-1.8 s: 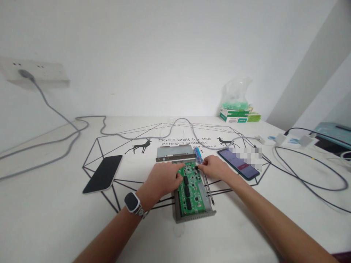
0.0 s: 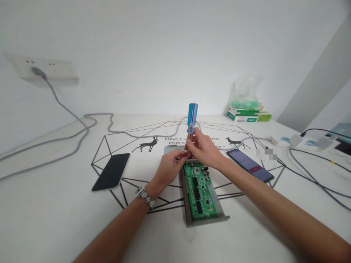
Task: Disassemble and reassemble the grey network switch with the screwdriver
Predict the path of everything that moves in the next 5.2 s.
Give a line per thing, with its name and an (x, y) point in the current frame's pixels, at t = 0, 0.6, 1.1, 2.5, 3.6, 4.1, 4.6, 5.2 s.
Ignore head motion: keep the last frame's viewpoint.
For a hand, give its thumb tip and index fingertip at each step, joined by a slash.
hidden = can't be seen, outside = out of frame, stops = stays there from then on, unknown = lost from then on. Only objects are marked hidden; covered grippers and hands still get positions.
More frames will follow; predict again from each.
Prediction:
right hand: (186, 142)/(188, 140) (187, 142)/(188, 140) (188, 136)/(193, 137) (187, 133)/(194, 139) (186, 133)/(192, 137) (186, 133)/(193, 136) (186, 139)/(188, 143) (186, 141)/(187, 143)

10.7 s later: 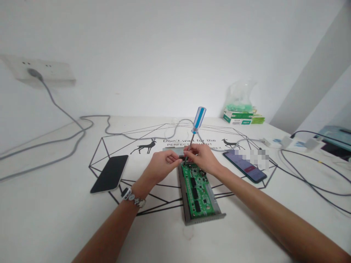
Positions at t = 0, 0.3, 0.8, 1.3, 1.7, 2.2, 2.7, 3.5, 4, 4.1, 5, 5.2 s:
blue-handled screwdriver: (195, 131) (209, 128) (225, 154) (225, 154) (227, 154) (224, 157) (226, 156) (226, 154) (233, 149) (233, 147) (231, 141) (226, 140)
grey network switch base with green circuit board: (199, 192) (199, 192) (199, 192) (199, 192) (199, 192) (199, 192) (199, 192) (199, 192) (199, 192) (199, 192) (205, 188) (205, 189)
left hand: (182, 161)/(180, 161) (183, 172)/(180, 171) (185, 175)/(183, 175) (187, 170)/(186, 172) (189, 169)/(189, 170) (188, 167)/(188, 167) (187, 162)/(187, 163) (168, 163)/(168, 166) (179, 159)/(180, 161) (184, 159)/(184, 161) (188, 164)/(185, 167) (188, 163)/(184, 168)
right hand: (185, 152)/(185, 154) (192, 147)/(192, 148) (201, 161)/(209, 160) (203, 160)/(211, 159) (204, 159)/(212, 159) (203, 159)/(211, 159) (206, 155)/(213, 157) (205, 157)/(213, 157) (213, 150)/(218, 153) (215, 149)/(219, 152) (211, 150)/(215, 150) (205, 155)/(209, 150)

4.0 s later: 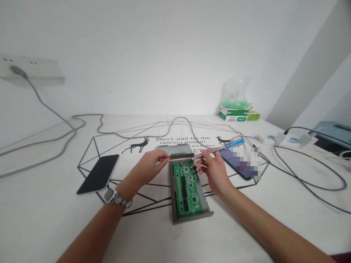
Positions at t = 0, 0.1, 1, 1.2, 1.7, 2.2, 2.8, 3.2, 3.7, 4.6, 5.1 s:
blue-handled screwdriver: (222, 148) (222, 145) (220, 140) (215, 139) (181, 124) (180, 130) (181, 131) (181, 131) stops
grey network switch base with green circuit board: (188, 191) (188, 191) (195, 188) (194, 189) stops
left hand: (169, 159)/(170, 161) (174, 159)/(174, 161) (178, 163)/(176, 167) (178, 163)/(174, 167) (181, 156)/(183, 155) (181, 158)/(184, 157) (182, 158)/(183, 159) (182, 158)/(183, 159) (183, 158)/(183, 159) (183, 156)/(187, 155) (182, 156)/(186, 155)
right hand: (202, 149)/(208, 152) (203, 148)/(209, 151) (199, 150)/(204, 149) (194, 155)/(198, 149) (175, 137)/(176, 139) (176, 141)/(177, 145) (178, 137)/(184, 138) (176, 135)/(184, 139) (179, 135)/(185, 140) stops

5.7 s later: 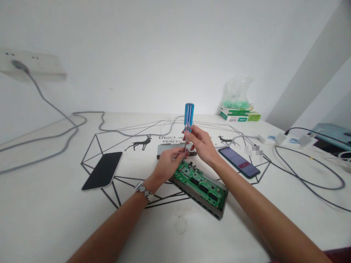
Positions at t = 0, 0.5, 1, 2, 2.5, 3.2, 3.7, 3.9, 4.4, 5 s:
right hand: (185, 133)/(185, 137) (185, 140)/(186, 142) (185, 139)/(183, 144) (185, 142)/(185, 142) (185, 142)/(180, 141) (186, 142)/(185, 140) (185, 139)/(181, 140) (184, 140)/(182, 137) (187, 140)/(186, 141) (182, 141)/(180, 141)

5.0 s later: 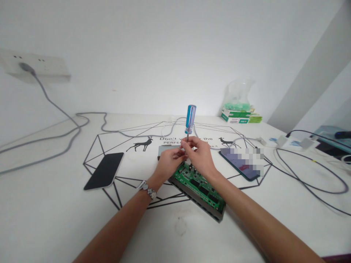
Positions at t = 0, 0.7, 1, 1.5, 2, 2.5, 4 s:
blue-handled screwdriver: (188, 130) (189, 129) (188, 130) (188, 130) (189, 130) (190, 130) (220, 150)
left hand: (189, 156)/(189, 157) (187, 157)/(186, 157) (188, 157)/(188, 157) (188, 157)/(188, 156) (188, 157)/(188, 156) (179, 156)/(178, 158) (183, 163)/(183, 164)
right hand: (183, 142)/(181, 142) (187, 142)/(185, 142) (185, 144)/(183, 141) (186, 145)/(185, 144) (186, 147)/(183, 145) (185, 152)/(185, 155) (198, 154)/(207, 153)

